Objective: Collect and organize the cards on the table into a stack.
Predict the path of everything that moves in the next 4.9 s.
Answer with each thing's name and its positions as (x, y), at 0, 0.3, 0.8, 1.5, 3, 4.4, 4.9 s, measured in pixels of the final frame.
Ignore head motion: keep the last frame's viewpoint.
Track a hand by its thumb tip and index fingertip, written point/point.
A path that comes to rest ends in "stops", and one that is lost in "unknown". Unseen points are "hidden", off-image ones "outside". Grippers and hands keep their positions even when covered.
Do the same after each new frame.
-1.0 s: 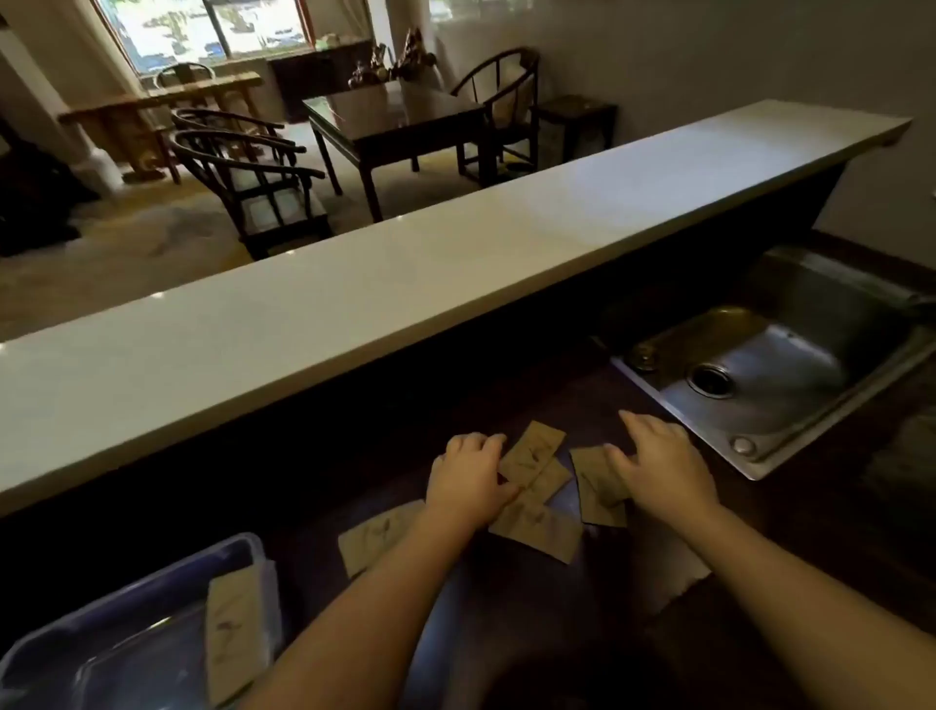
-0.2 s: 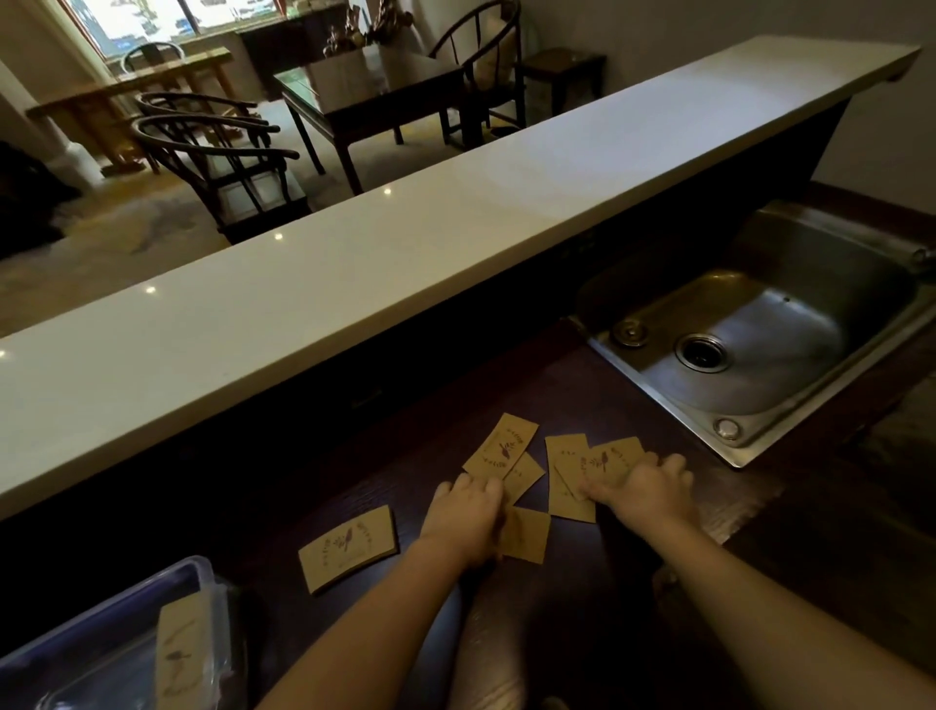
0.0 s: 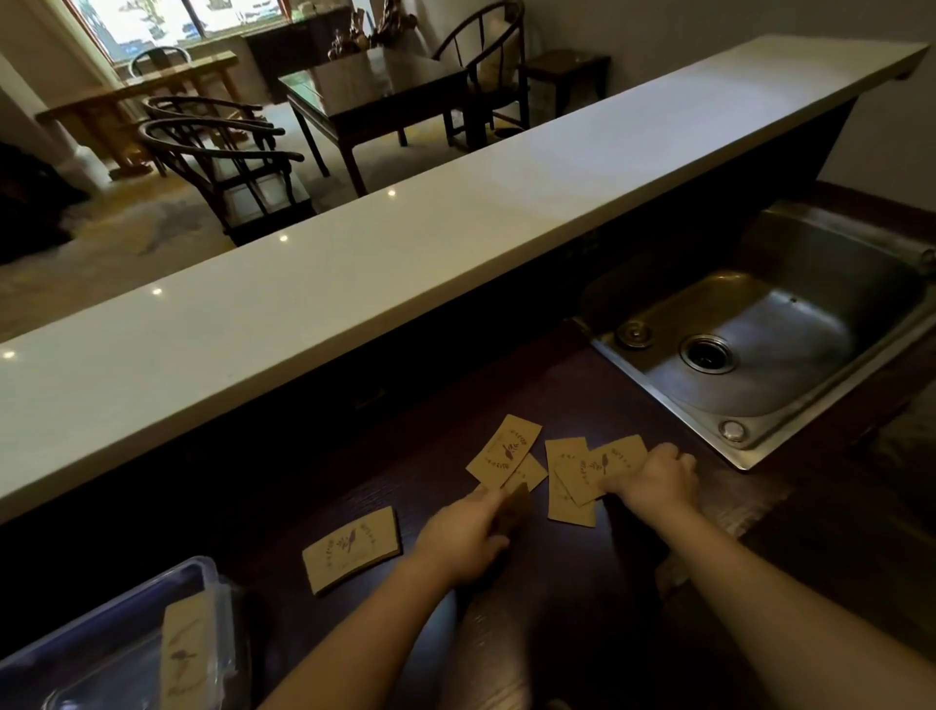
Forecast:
brown printed card (base of gathered stack): (512, 508) (486, 517) (499, 557) (478, 563) (442, 560) (429, 552) (467, 548)
brown printed card: (603, 467) (579, 454) (504, 513) hidden hidden hidden hidden
brown printed card: (524, 477) (524, 477) (524, 477) (524, 477) (524, 477) (491, 490) hidden
left hand: (505, 534)/(508, 495) (485, 497)/(499, 481) (511, 520)/(522, 494) (470, 551)/(481, 535) (440, 548)/(454, 528) (417, 531)/(426, 524) (464, 511)/(476, 506)
right hand: (599, 480)/(653, 459) (606, 439)/(595, 431) (504, 492)/(508, 467) (559, 482)/(569, 481) (509, 456)/(488, 428) (500, 463)/(502, 454) (461, 506)/(462, 478)

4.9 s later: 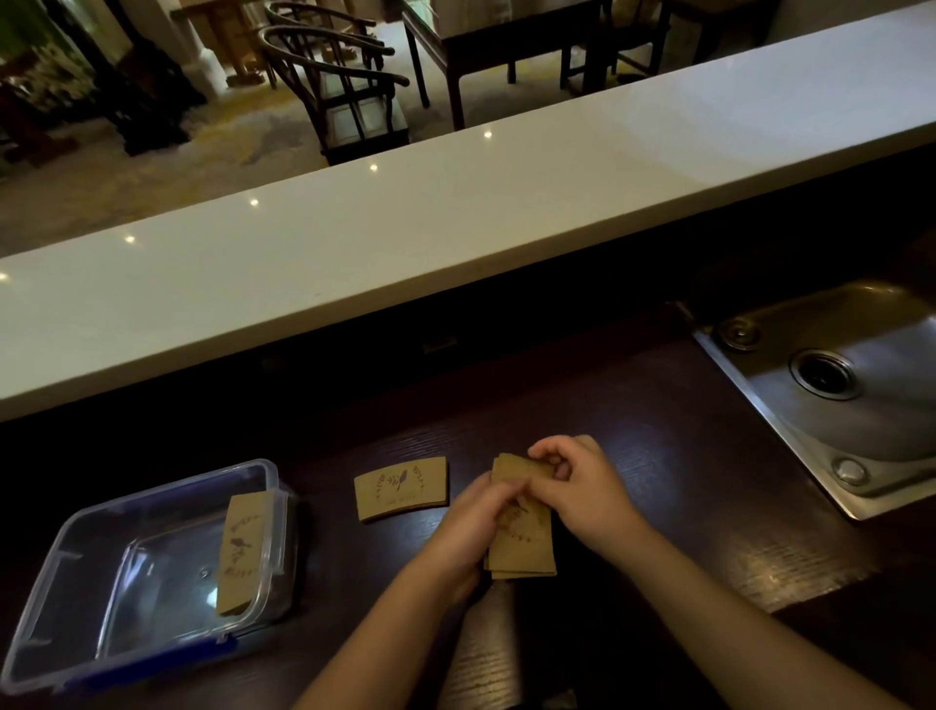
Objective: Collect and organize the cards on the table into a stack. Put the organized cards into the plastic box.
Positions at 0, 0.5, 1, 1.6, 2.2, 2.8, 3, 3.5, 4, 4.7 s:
brown printed card (base of gathered stack): (522, 523) (478, 525) (397, 488) (402, 497) (421, 493) (412, 512) (413, 510) (415, 499) (331, 534) (150, 557)
left hand: (524, 484)/(536, 481) (471, 521)/(452, 477) (368, 492)/(343, 473) (391, 512)/(372, 471) (410, 519)/(399, 467) (411, 536)/(397, 488) (409, 535)/(396, 488) (406, 526)/(393, 491) (322, 532)/(333, 517) (143, 554)/(154, 550)
right hand: (520, 478)/(526, 449) (490, 508)/(480, 472) (415, 486)/(421, 472) (419, 501)/(433, 464) (451, 512)/(435, 456) (447, 526)/(439, 472) (449, 523)/(441, 470) (440, 488)/(447, 417) (325, 505)/(315, 421) (252, 534)/(268, 519)

